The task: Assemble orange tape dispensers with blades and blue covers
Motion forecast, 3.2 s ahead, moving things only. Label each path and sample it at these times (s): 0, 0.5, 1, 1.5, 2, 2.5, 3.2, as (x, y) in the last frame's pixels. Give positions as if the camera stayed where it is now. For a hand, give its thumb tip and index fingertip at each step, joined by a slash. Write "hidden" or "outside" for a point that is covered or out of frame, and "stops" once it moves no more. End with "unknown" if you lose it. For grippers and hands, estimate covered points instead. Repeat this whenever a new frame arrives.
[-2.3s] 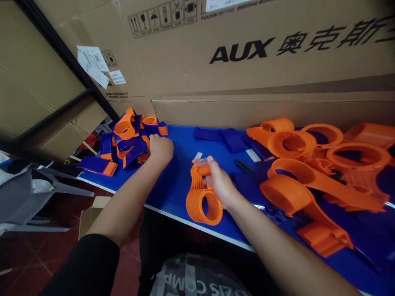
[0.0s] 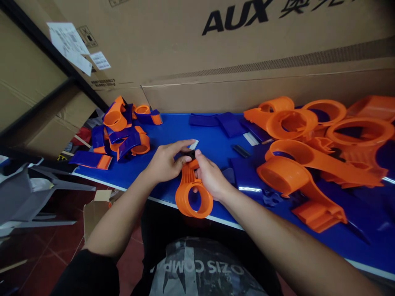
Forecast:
orange tape dispenser body: (193, 190) (192, 189) (190, 191) (188, 191) (186, 197) (187, 195) (188, 192)
left hand: (189, 157)/(197, 146) (187, 155)/(189, 147) (190, 159)/(188, 158) (184, 135)/(184, 138) (214, 141)/(210, 141) (228, 173)/(229, 167) (179, 166)/(174, 157)
right hand: (194, 147)/(183, 158) (194, 146)/(182, 156) (191, 149)/(181, 155) (191, 150)/(181, 151) (188, 154)/(180, 158) unknown

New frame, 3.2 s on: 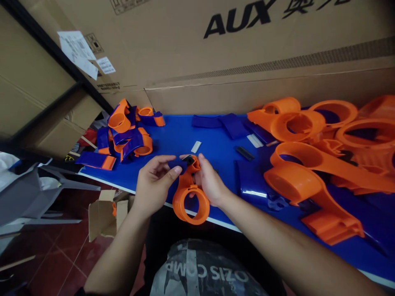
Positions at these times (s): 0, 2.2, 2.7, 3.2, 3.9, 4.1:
left hand: (181, 167)/(176, 158) (193, 160)/(194, 156) (191, 164)/(192, 158) (191, 161)/(192, 158) stops
right hand: (198, 152)/(180, 156) (201, 151)/(183, 151) (196, 152)/(181, 153) (197, 151)/(180, 159) (196, 150)/(175, 164) (197, 150)/(175, 163)

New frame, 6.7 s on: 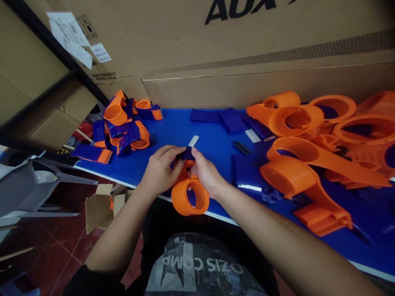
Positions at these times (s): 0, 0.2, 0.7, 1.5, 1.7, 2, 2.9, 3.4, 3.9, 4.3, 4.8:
orange tape dispenser body: (189, 189) (189, 190) (190, 193) (188, 192) (188, 193) (187, 191) (183, 185) (170, 182) (189, 185) (197, 177) (196, 177)
small blue side cap: (188, 154) (187, 154) (186, 156) (188, 160) (189, 160) (188, 159) (184, 155) (162, 152) hidden hidden hidden
curved blue cover: (206, 116) (206, 116) (206, 116) (206, 116) (206, 116) (206, 116) (206, 116) (206, 116) (206, 116) (209, 116) (200, 109)
curved blue cover: (233, 121) (233, 121) (233, 121) (233, 121) (233, 121) (233, 121) (233, 121) (233, 121) (233, 121) (233, 121) (213, 115)
left hand: (180, 159)/(188, 149) (180, 159)/(188, 149) (187, 167)/(184, 150) (188, 168)/(183, 165) (187, 169)/(183, 164) (185, 168)/(180, 161) (183, 162)/(178, 147) (159, 148)/(177, 142) (179, 154)/(178, 139) (202, 123)/(202, 104) (189, 118)/(186, 103)
right hand: (191, 144)/(186, 163) (191, 144)/(185, 161) (188, 147)/(177, 151) (194, 146)/(176, 149) (196, 145)/(176, 148) (197, 144)/(176, 145) (185, 154)/(177, 142) (186, 154)/(176, 143) (183, 156)/(183, 145) (191, 148)/(195, 140) (199, 148)/(197, 143)

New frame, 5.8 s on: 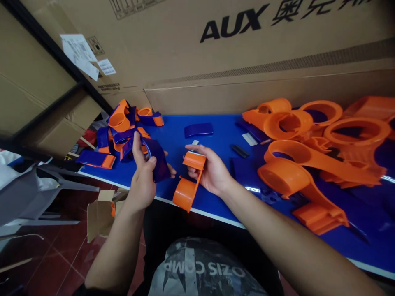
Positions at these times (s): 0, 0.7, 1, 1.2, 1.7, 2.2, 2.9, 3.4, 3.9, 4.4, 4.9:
orange tape dispenser body: (189, 182) (193, 178) (191, 176) (194, 175) (193, 173) (195, 171) (195, 173) (196, 174) (196, 174) (198, 178) (195, 177)
curved blue cover: (156, 160) (167, 165) (173, 169) (176, 176) (185, 177) (188, 171) (188, 173) (189, 173) (190, 174) (190, 188) (188, 189)
left hand: (154, 156)/(136, 133) (169, 166)/(147, 142) (168, 174)/(155, 161) (181, 188)/(160, 182) (183, 190)/(183, 177) (187, 187)/(187, 172) (186, 188)/(186, 174) (187, 189)/(189, 175) (188, 190)/(190, 176) (190, 201)/(193, 194) (194, 200)/(189, 181)
right hand: (198, 144)/(188, 146) (209, 136)/(195, 150) (209, 135)/(194, 147) (208, 136)/(194, 147) (203, 141)/(196, 148) (202, 141)/(197, 149) (204, 141)/(199, 152) (203, 142)/(197, 151) (198, 148)/(196, 152) (205, 166)/(198, 163) (192, 178)/(193, 166)

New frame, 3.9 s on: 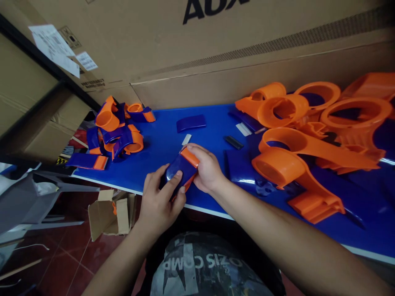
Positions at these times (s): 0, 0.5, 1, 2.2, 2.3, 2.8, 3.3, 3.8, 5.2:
orange tape dispenser body: (186, 170) (182, 175) (171, 173) (178, 176) (178, 176) (176, 175) (175, 173) (177, 168) (155, 138)
curved blue cover: (180, 171) (179, 186) (176, 187) (177, 188) (177, 188) (176, 189) (175, 190) (176, 179) hidden
left hand: (180, 187)/(181, 172) (182, 198)/(183, 192) (185, 197)/(177, 178) (179, 177)/(175, 181) (179, 176)/(174, 181) (178, 175)/(172, 181) (177, 174)/(173, 177) (184, 182)/(177, 162) (152, 134)/(157, 135)
right hand: (187, 143)/(186, 148) (190, 162)/(184, 160) (179, 176)/(179, 163) (181, 176)/(178, 166) (181, 175)/(178, 166) (180, 175)/(177, 165) (178, 172)/(176, 162) (178, 164)/(180, 156) (184, 147)/(182, 140)

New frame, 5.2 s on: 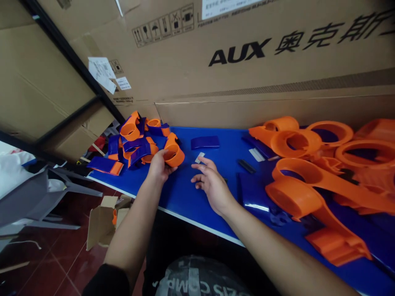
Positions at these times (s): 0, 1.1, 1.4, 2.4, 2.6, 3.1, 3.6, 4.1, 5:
orange tape dispenser body: (172, 152) (163, 145) stops
orange tape dispenser body: (312, 210) (312, 210) (312, 210) (217, 230) (227, 242) (261, 275) (240, 258) (232, 257) (226, 257)
silver metal blade: (200, 157) (200, 157) (200, 157) (200, 157) (200, 157) (200, 157) (197, 155) (208, 203) (203, 208)
left hand: (169, 148)/(173, 149) (180, 164)/(177, 157) (256, 192)/(266, 168) (211, 239)/(206, 232) (228, 263)/(219, 246) (199, 162)/(192, 157) (195, 158)/(194, 158) (206, 209)/(209, 188) (206, 206)/(200, 190)
right hand: (200, 165)/(198, 157) (200, 175)/(194, 167) (201, 198)/(195, 193) (236, 194)/(231, 177) (232, 201)/(220, 182) (280, 227)/(243, 207) (253, 209)/(224, 196) (231, 208)/(210, 195) (229, 212)/(210, 198)

